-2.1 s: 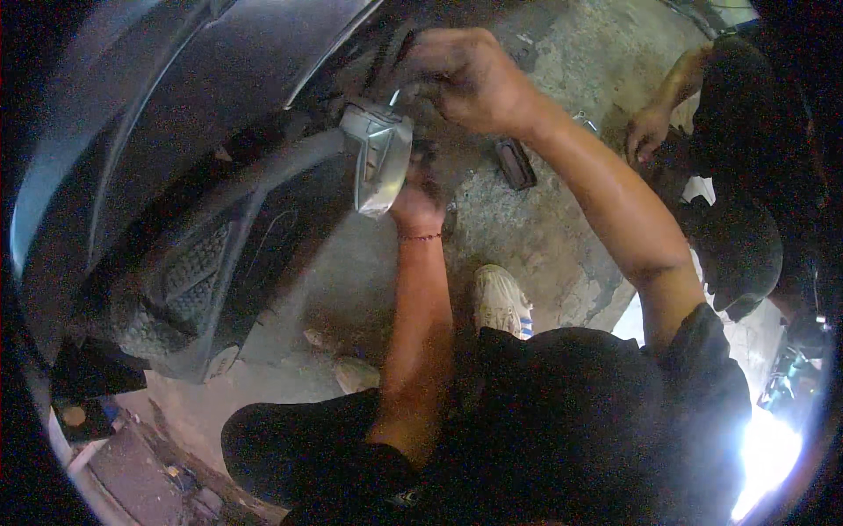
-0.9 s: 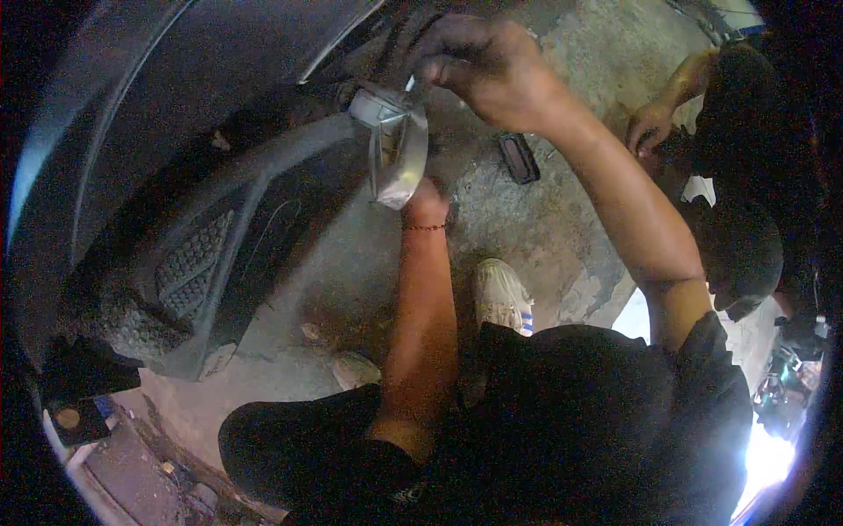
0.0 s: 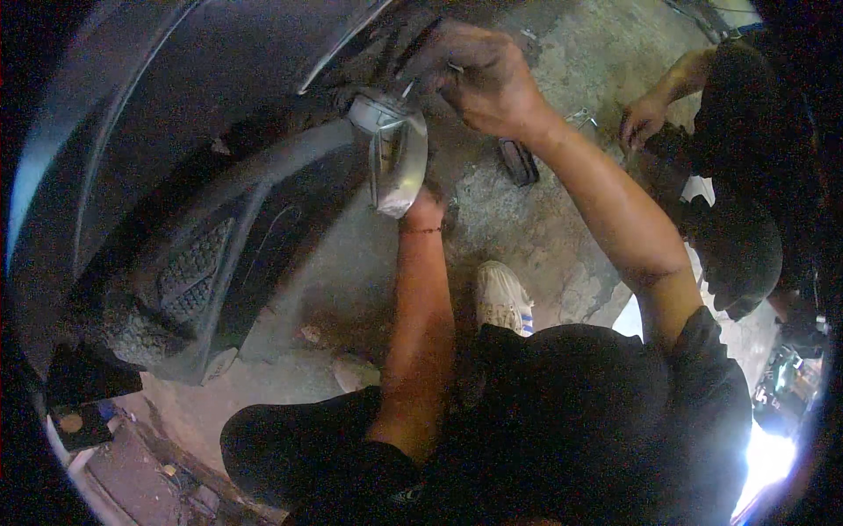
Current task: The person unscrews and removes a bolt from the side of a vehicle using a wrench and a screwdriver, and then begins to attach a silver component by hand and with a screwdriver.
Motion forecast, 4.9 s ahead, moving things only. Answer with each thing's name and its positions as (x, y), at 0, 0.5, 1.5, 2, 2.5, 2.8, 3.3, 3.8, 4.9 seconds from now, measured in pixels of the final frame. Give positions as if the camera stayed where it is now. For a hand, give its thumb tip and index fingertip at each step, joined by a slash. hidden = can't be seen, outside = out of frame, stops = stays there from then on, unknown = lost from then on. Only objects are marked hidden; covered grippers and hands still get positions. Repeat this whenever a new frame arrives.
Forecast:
L-shaped metal hex key: (445, 70) (427, 73) (427, 70) (437, 69) (431, 70) (419, 82) (425, 80) (492, 117) (419, 79)
left hand: (389, 141)/(397, 127) (397, 141)/(397, 123) (403, 140)/(403, 121) (407, 142)/(400, 126) (417, 143)/(406, 131) (420, 142)/(409, 128) (407, 149)/(410, 138) (414, 146)/(410, 132) (403, 147)/(396, 134)
right hand: (430, 80)/(414, 70) (435, 88)/(405, 62) (419, 80)/(421, 62) (441, 81)/(414, 69) (431, 79)/(416, 70) (449, 69)/(425, 65) (445, 74)/(409, 67) (416, 77)/(405, 63) (433, 95)/(408, 68)

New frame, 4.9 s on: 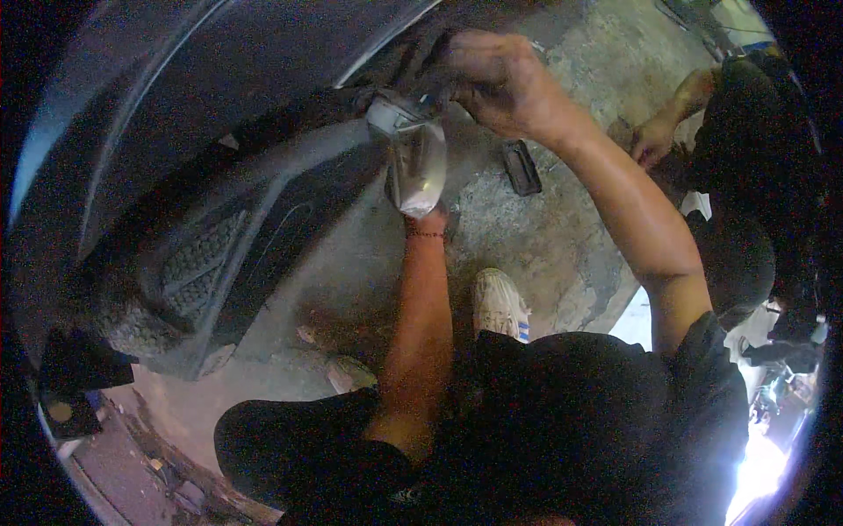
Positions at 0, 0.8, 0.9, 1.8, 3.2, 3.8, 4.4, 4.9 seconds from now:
L-shaped metal hex key: (445, 84) (511, 131) (512, 122) (449, 104) (458, 80) (443, 76) (486, 119) (530, 134)
left hand: (416, 151)/(410, 137) (412, 150)/(416, 136) (407, 150)/(409, 134) (425, 135)/(419, 120) (457, 123)/(449, 104) (434, 130)/(415, 113) (439, 127)/(444, 117) (440, 129)/(432, 112)
right hand: (457, 101)/(436, 73) (415, 84)/(438, 74) (430, 66)/(452, 50) (431, 109)/(423, 94) (448, 93)/(440, 76) (439, 90)/(425, 69) (443, 79)/(447, 73) (454, 78)/(444, 75)

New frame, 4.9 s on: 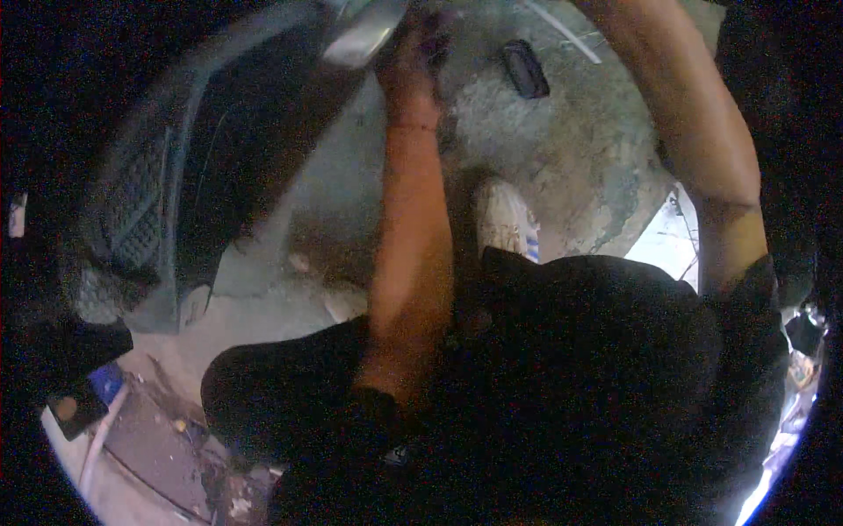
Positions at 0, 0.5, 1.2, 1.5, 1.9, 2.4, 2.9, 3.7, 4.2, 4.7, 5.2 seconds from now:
L-shaped metal hex key: (540, 13) outside outside outside outside outside outside (492, 15) outside outside outside
silver folding footpeg: (367, 29) (367, 29) (368, 35) (372, 10) stops
left hand: (428, 19)/(419, 5) (433, 43)/(414, 25) outside (504, 22)/(567, 27) (474, 119)/(443, 110) (190, 12)/outside (103, 102)/(251, 38) (111, 63)/(249, 32) (120, 44)/(243, 7) (131, 44)/(248, 15) (126, 48)/(232, 13)

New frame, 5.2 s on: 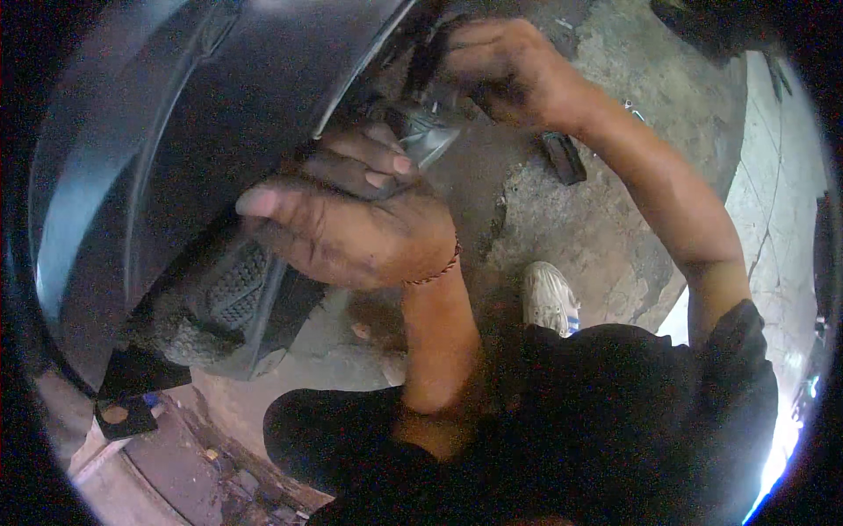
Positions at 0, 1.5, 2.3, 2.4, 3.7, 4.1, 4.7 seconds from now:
L-shaped metal hex key: (441, 89) (445, 91) (472, 66) (474, 66) (447, 86) (533, 132) (455, 60)
left hand: (238, 198)/(316, 165) (237, 200)/(315, 168) (234, 197)/(303, 166) (234, 196)/(316, 168) (235, 197)/(312, 157) (236, 189)/(311, 159) (231, 192)/(298, 156)
right hand: (468, 91)/(437, 69) (481, 98)/(448, 73) (458, 75)/(461, 54) (462, 81)/(464, 60) (477, 92)/(458, 81) (443, 93)/(479, 82) (471, 58)/(474, 71)

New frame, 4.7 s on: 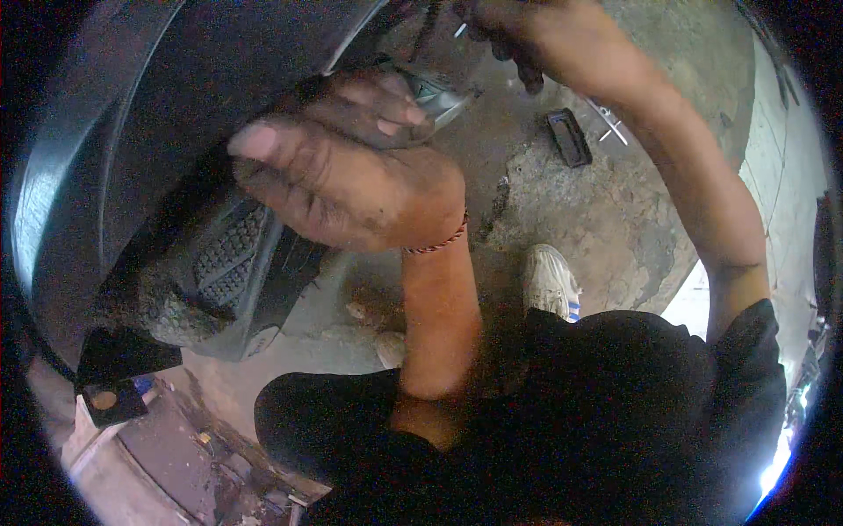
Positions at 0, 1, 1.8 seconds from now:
L-shaped metal hex key: (469, 26) (456, 48) (544, 109)
left hand: (225, 142)/(301, 110) (202, 166)/(314, 123) (184, 157)/(287, 121)
right hand: (486, 24)/(488, 40) (488, 57)/(450, 36) (478, 63)/(489, 61)

